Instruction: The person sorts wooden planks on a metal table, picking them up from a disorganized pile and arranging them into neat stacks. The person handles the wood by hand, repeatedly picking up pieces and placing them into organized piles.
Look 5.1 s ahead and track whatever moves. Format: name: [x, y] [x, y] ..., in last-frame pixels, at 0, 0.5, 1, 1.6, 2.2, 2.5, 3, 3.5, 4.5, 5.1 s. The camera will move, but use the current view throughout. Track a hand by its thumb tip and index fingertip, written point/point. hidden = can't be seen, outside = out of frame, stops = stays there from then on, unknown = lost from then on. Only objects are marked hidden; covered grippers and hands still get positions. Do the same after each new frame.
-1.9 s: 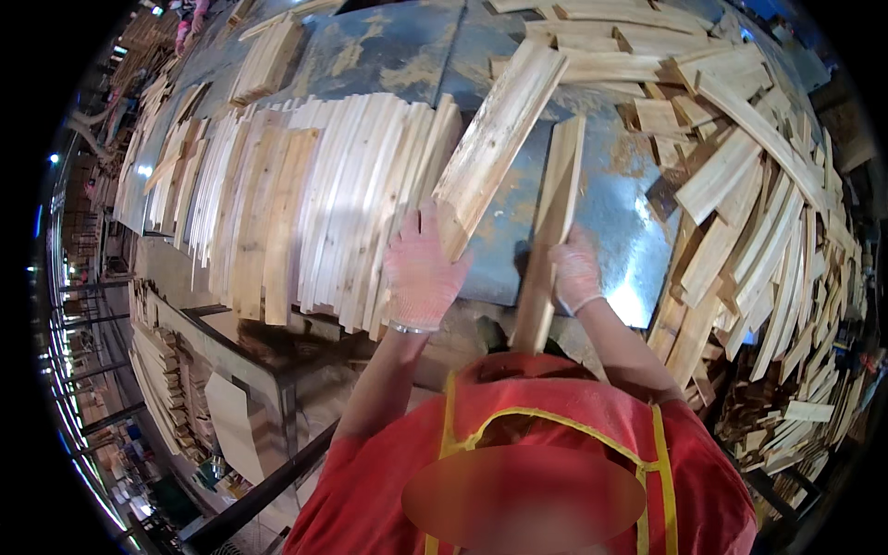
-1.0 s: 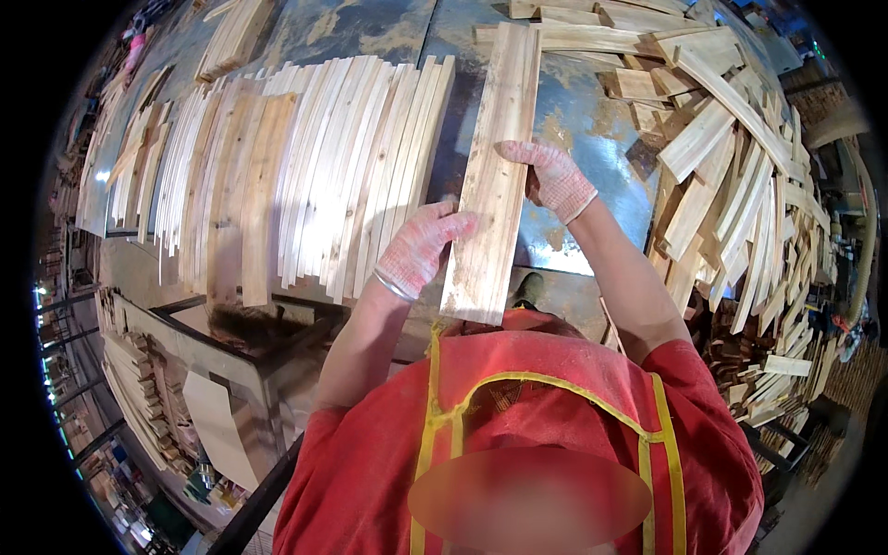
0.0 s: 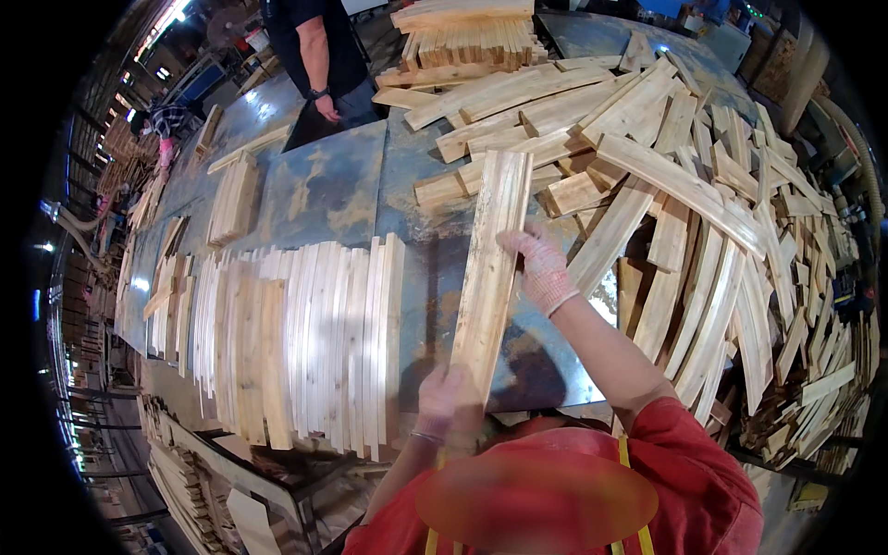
wide knotty wooden plank: [490, 271] [471, 288] [428, 287] [381, 254] [402, 254] [407, 245] [367, 241] [385, 231] [241, 126] [241, 126]
pale wooden plank: hidden hidden hidden hidden hidden hidden hidden hidden [684, 287] [409, 399]
yellowish knotty plank: hidden hidden hidden hidden hidden hidden hidden hidden [681, 228] [615, 279]
left hand: [455, 367]/[461, 373] [461, 357]/[487, 367] [423, 372]/[452, 382] [371, 329]/[373, 320] [397, 340]/[382, 322] [405, 347]/[390, 327] [332, 315]/[337, 300] [325, 291]/[335, 280] [565, 335]/[566, 315] [416, 371]/[396, 345]
right hand: [505, 228]/[503, 225] [539, 218]/[523, 223] [569, 310]/[572, 297] [453, 376]/[457, 363] [421, 378]/[411, 378] [426, 378]/[422, 372] [491, 356]/[490, 344] [484, 372]/[486, 381] [591, 366]/[612, 319] [577, 347]/[577, 334]

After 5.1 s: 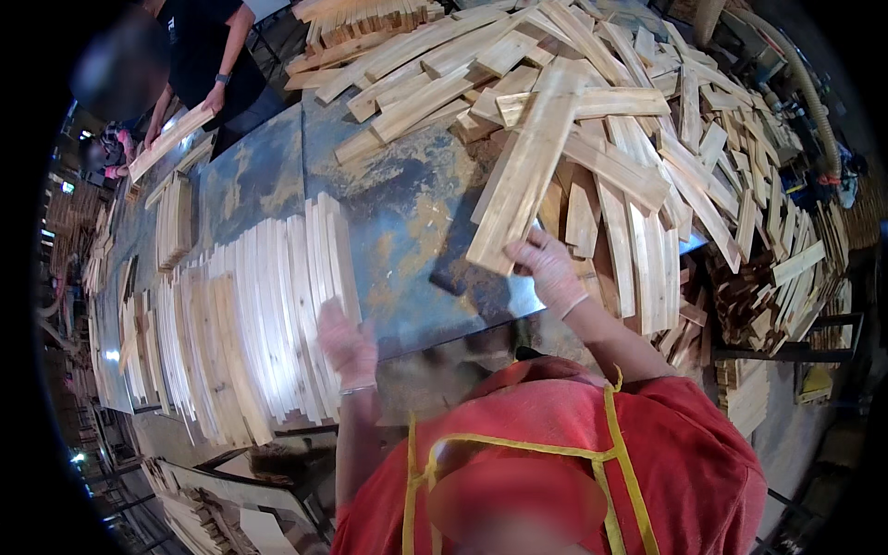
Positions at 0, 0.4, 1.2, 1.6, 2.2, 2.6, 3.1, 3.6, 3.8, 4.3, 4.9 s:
yellowish knotty plank: [527, 166] [431, 262] [270, 311] [244, 347] [231, 355] stops
light wooden plank: hidden hidden [360, 278] [353, 299] [353, 299] [353, 299] [353, 299] [353, 299] [353, 299] hidden hidden
golden grained plank: [590, 104] [590, 104] [590, 104] [590, 104] [590, 104] [536, 129] [437, 178] [402, 284] [382, 272] [372, 255] [372, 255]
long pale plank: hidden hidden hidden hidden [639, 203] [639, 203] [631, 217] [442, 270] [392, 274] [375, 281] [375, 281]
smooth cream plank: [503, 173] [503, 173] [503, 173] [503, 173] [503, 173] [503, 173] [503, 173] [503, 173] [503, 173] [515, 164] [374, 309]
left hand: [368, 320]/[343, 300] [433, 307]/[448, 296] [311, 370]/[301, 354] [269, 408]/[249, 397] [247, 405]/[222, 392] [393, 314]/[359, 275] [468, 274]/[434, 250] [433, 366]/[423, 345] [426, 362]/[388, 340] [396, 348]/[363, 321] [323, 412]/[306, 429]
right hand: [513, 247]/[511, 237] [541, 209]/[553, 172] [388, 346]/[393, 319] [415, 330]/[421, 308] [486, 199]/[483, 203] [511, 169]/[521, 158] [628, 244]/[653, 212] [443, 266]/[448, 260] [393, 294]/[407, 283] [520, 150]/[517, 152] [388, 313]/[393, 307]

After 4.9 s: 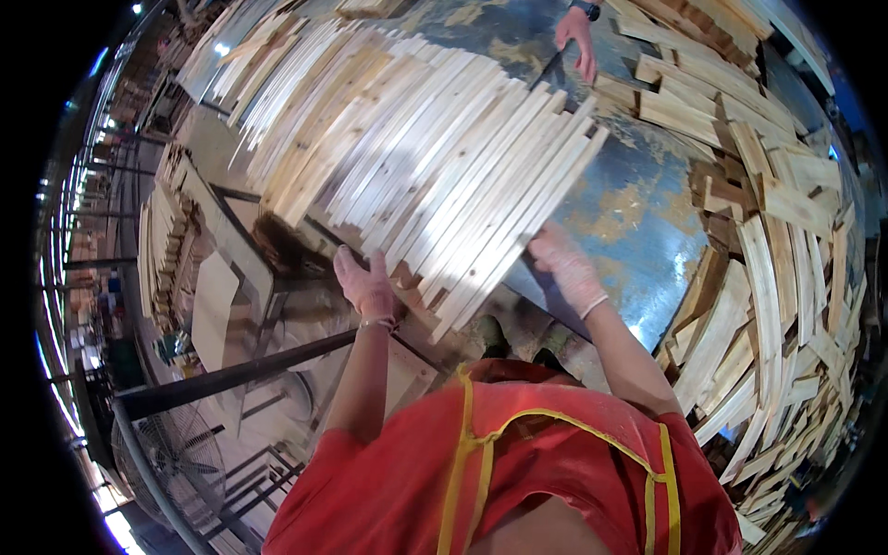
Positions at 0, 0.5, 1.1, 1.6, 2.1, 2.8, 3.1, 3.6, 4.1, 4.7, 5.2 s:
bundle of wooden planks: [493, 201] [543, 219] [544, 206] [615, 47] [526, 208] [494, 194] [497, 196] [488, 159] [420, 140] stops
slim wooden plank: hidden hidden hidden hidden hidden hidden hidden hidden [754, 144] [728, 173] [610, 184]
broad pale plank: hidden hidden hidden hidden hidden hidden hidden hidden [763, 324] [763, 324] [752, 264]
left hand: [377, 251]/[345, 249] [439, 271]/[444, 269] [509, 175]/[492, 179] [528, 91]/[509, 52] [437, 217]/[451, 200] [504, 293]/[505, 261] [534, 277]/[541, 253] [486, 222]/[496, 221] [424, 209]/[432, 186] [560, 214]/[567, 162] [558, 202]/[557, 215]
right hand: [527, 241]/[530, 237] [604, 208]/[614, 205] [586, 175]/[602, 182] [674, 144]/[693, 109] [580, 279]/[588, 254] [540, 235]/[539, 213] [556, 210]/[562, 202] [524, 209]/[511, 194] [444, 146]/[462, 165] [634, 195]/[658, 186] [720, 322]/[727, 307]

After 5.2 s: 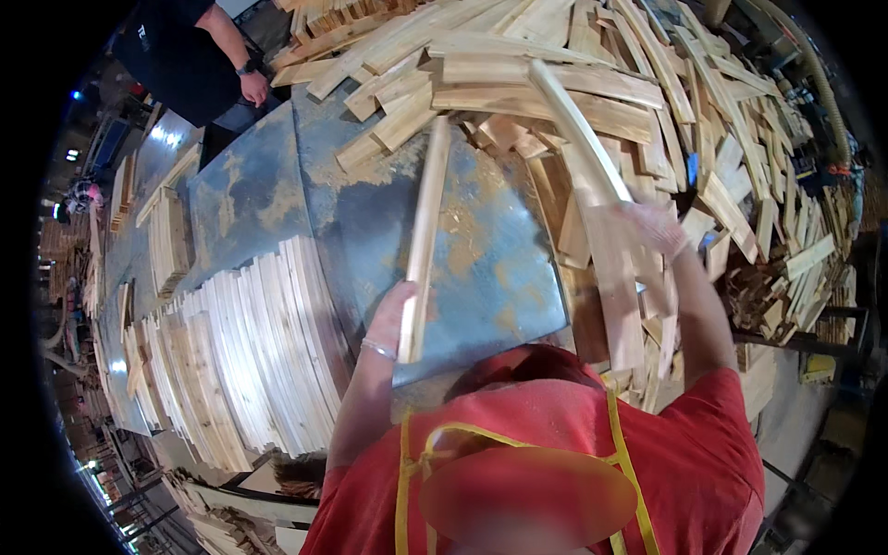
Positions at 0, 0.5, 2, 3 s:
slim wooden plank: [423, 236] [327, 320] stops
broad pale plank: [588, 146] [464, 263] [342, 323] [342, 323]
blond wooden plank: hidden hidden [574, 98] [476, 246]
left hand: [410, 285]/[425, 283] [353, 375]/[330, 359] [481, 363]/[465, 323] [474, 283]/[477, 273]
right hand: [615, 211]/[611, 189] [476, 261]/[466, 257] [590, 175]/[583, 142] [604, 141]/[604, 98]

